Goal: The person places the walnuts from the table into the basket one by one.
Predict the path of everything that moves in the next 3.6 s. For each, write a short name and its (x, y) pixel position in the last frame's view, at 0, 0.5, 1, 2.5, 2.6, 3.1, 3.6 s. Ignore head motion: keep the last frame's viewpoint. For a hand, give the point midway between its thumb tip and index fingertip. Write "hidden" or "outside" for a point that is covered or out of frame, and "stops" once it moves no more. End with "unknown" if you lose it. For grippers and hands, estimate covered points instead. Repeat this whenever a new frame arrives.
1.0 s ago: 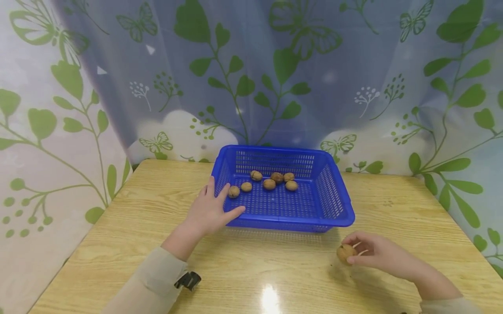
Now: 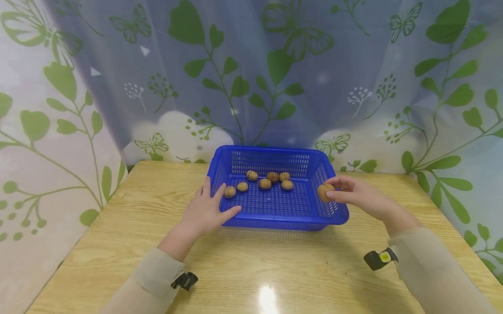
brown walnut: (325, 193) (312, 164) (304, 150) (303, 180) stops
right hand: (323, 188) (311, 162) (304, 148) (308, 155) (307, 156) (310, 167) (317, 186)

